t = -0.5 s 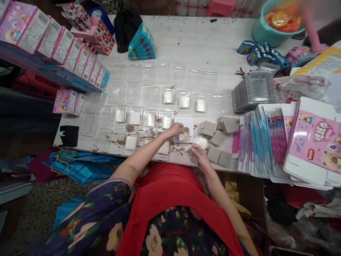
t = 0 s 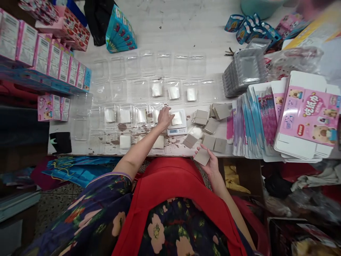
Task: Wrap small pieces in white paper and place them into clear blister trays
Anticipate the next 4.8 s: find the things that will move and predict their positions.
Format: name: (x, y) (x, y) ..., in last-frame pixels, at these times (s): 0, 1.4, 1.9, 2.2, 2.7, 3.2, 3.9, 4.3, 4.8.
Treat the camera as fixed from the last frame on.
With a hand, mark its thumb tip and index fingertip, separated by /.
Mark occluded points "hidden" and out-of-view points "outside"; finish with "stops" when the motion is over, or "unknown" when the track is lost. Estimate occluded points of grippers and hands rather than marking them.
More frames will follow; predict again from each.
grey cardboard square: (202, 157) (204, 166) (225, 186) hidden hidden hidden hidden hidden hidden
left hand: (173, 116)/(171, 110) (185, 146)/(186, 145) (193, 157)/(192, 156) (197, 156)/(195, 155) (194, 162)/(192, 161) (177, 150)/(178, 148) (190, 143)/(187, 138) (189, 143)/(188, 142) (182, 139)/(181, 137)
right hand: (205, 149)/(202, 145) (205, 164)/(207, 159) (230, 182)/(230, 179) unknown

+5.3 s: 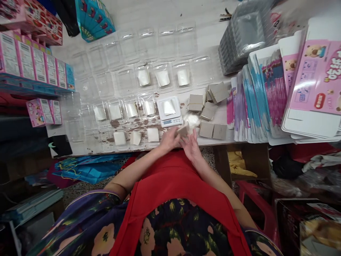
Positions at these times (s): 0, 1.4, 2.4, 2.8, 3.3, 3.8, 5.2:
grey card-backed paper pack: (184, 132) (191, 143) (192, 152) (193, 155) (189, 157) (188, 157) (194, 155)
left hand: (180, 135)/(181, 132) (168, 112)/(166, 115) (190, 140)/(192, 138) (189, 141)/(190, 140) (187, 143)/(186, 142) (186, 144)/(187, 144) (160, 103)/(161, 100)
right hand: (191, 133)/(193, 128) (197, 131)/(190, 126) (186, 147)/(184, 143) (187, 148)/(186, 142) (185, 148)/(185, 143) (185, 149)/(187, 141) (194, 146)/(191, 138)

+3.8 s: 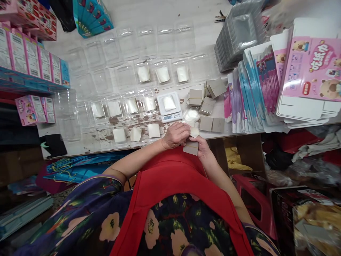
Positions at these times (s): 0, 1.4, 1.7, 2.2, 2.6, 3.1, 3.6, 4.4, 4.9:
white paper stack: (169, 103) (169, 103) (169, 103) (169, 103) (169, 103) (171, 103) (171, 108) (105, 137) (103, 137)
grey card-backed paper pack: (191, 147) (197, 146) (193, 147) (192, 150) (195, 148) (197, 144) (207, 136) (142, 136) (146, 131)
left hand: (190, 135)/(190, 135) (161, 98)/(162, 96) (154, 112)/(154, 112) (172, 111)/(170, 93) (168, 102)/(167, 95) (167, 103)/(169, 102) (167, 107)/(167, 106) (101, 135)/(102, 130) (147, 141)/(148, 132)
right hand: (189, 139)/(190, 132) (196, 138)/(193, 130) (193, 138)/(189, 132) (192, 141)/(189, 135) (194, 138)/(192, 133) (196, 134)/(193, 129) (203, 128)/(200, 125) (141, 120)/(135, 122) (151, 113)/(146, 118)

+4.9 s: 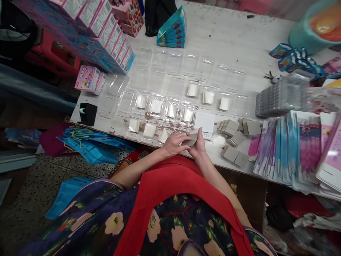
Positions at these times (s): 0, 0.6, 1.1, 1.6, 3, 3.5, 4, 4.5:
grey card-backed paper pack: (191, 139) (200, 141) (200, 144) (207, 148) (233, 180) (232, 177) (230, 179) (227, 181)
grey cardboard square: hidden hidden hidden hidden hidden (205, 155) (196, 148) (194, 150)
left hand: (191, 148)/(193, 141) (198, 151)/(200, 141) (200, 157)/(194, 151) (206, 157)/(198, 154) (234, 184)/(227, 178) (201, 157)/(201, 158) (193, 151)/(193, 149) (191, 153)/(189, 146)
right hand: (200, 126)/(193, 128) (212, 130)/(203, 128) (207, 132)/(198, 132) (218, 137)/(209, 136) (243, 173)/(237, 165) (237, 173)/(238, 163) (235, 175)/(233, 164) (233, 176)/(229, 165)

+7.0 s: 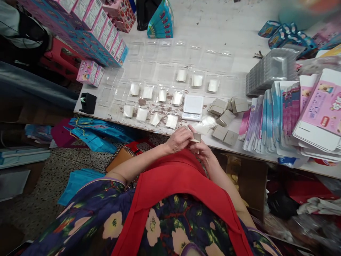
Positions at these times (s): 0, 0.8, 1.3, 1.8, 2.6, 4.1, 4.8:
grey card-backed paper pack: (196, 138) (199, 147) (198, 152) (196, 153) (191, 144) (194, 143) (191, 144)
white paper stack: hidden (192, 107) (194, 104) (194, 103) (194, 103) (193, 107) (164, 75)
left hand: (191, 139)/(192, 141) (194, 101)/(193, 102) (192, 109)/(193, 106) (182, 137)/(186, 132) (190, 152)/(194, 147) (191, 105)/(192, 103) (165, 75)/(168, 73)
right hand: (192, 147)/(188, 128) (197, 144)/(198, 135) (197, 148)/(198, 141) (196, 148)/(196, 143) (194, 137)/(193, 134) (195, 137)/(199, 134) (192, 139)/(195, 136)

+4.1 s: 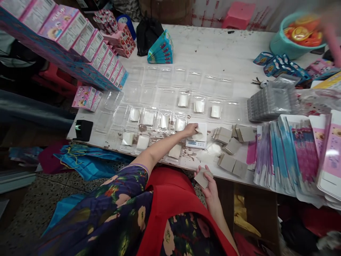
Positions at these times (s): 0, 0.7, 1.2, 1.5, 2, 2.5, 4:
grey card-backed paper pack: (202, 178) (199, 178) (213, 187) (251, 247) hidden hidden hidden
white paper stack: (198, 135) (166, 100) (169, 100) stops
left hand: (195, 132)/(197, 130) (166, 101)/(170, 98) (172, 110)/(171, 106) (199, 171)/(197, 166) (236, 210)/(232, 206) (204, 184)/(204, 181) (209, 158)/(207, 154)
right hand: (203, 172)/(206, 166) (199, 173)/(202, 167) (213, 186)/(216, 177) (254, 247)/(258, 245) outside unknown

